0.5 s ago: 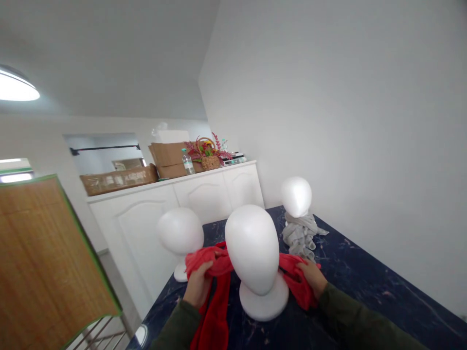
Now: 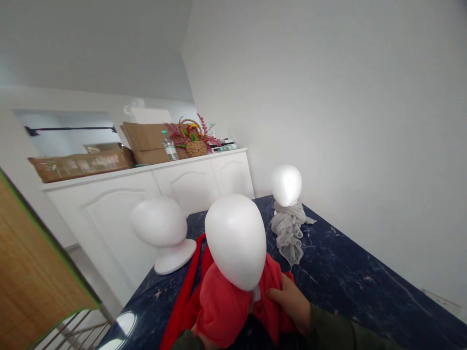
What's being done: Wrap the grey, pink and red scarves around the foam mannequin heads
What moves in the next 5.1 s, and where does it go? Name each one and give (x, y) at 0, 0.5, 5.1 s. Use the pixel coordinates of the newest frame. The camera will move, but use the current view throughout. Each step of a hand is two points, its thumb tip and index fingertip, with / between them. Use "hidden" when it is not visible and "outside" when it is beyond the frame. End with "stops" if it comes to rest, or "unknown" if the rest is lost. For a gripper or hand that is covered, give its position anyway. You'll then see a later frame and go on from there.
pink scarf: (225, 307) (228, 299) (235, 314)
right hand: (267, 294)/(260, 275) (260, 292)/(258, 295) (252, 325)/(247, 304)

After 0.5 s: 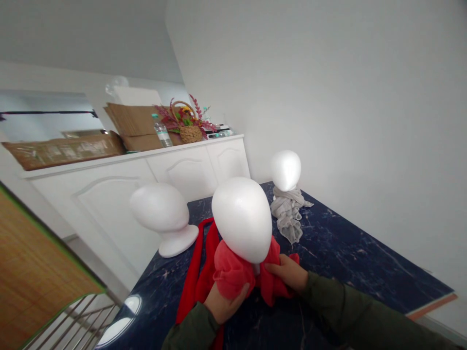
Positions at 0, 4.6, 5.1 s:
pink scarf: (235, 273) (243, 285) (246, 278)
left hand: (244, 287)/(247, 267) (235, 272)/(240, 268) (226, 283)/(230, 279)
right hand: (265, 266)/(263, 269) (259, 293)/(253, 277) (264, 275)/(267, 250)

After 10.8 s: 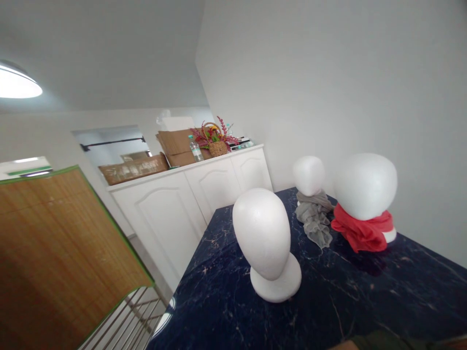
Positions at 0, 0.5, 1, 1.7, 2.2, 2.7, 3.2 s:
long red scarf: hidden (284, 155) (300, 244) (296, 276) (277, 299) (272, 300) (273, 292)

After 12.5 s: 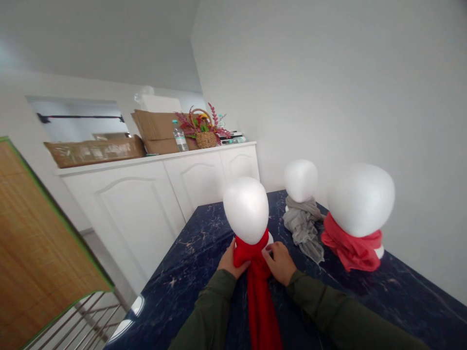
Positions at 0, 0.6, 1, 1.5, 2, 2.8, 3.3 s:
long red scarf: (255, 261) (250, 265) (255, 269) (260, 268) (283, 284) (250, 273) (190, 300)
left hand: (247, 262)/(236, 237) (240, 259)/(239, 256) (200, 252)/(200, 252) (236, 263)/(236, 254) (278, 325)/(270, 267) (198, 287)/(210, 293) unknown
right hand: (264, 251)/(265, 251) (254, 274)/(248, 267) (267, 251)/(273, 257) (287, 246)/(284, 233) unknown

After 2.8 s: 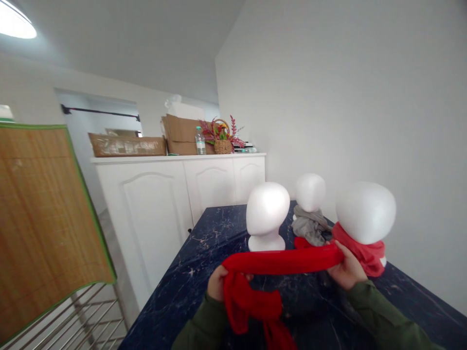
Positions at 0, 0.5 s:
long red scarf: (274, 262) (215, 285)
right hand: (330, 245)/(329, 241) (219, 263)/(216, 260)

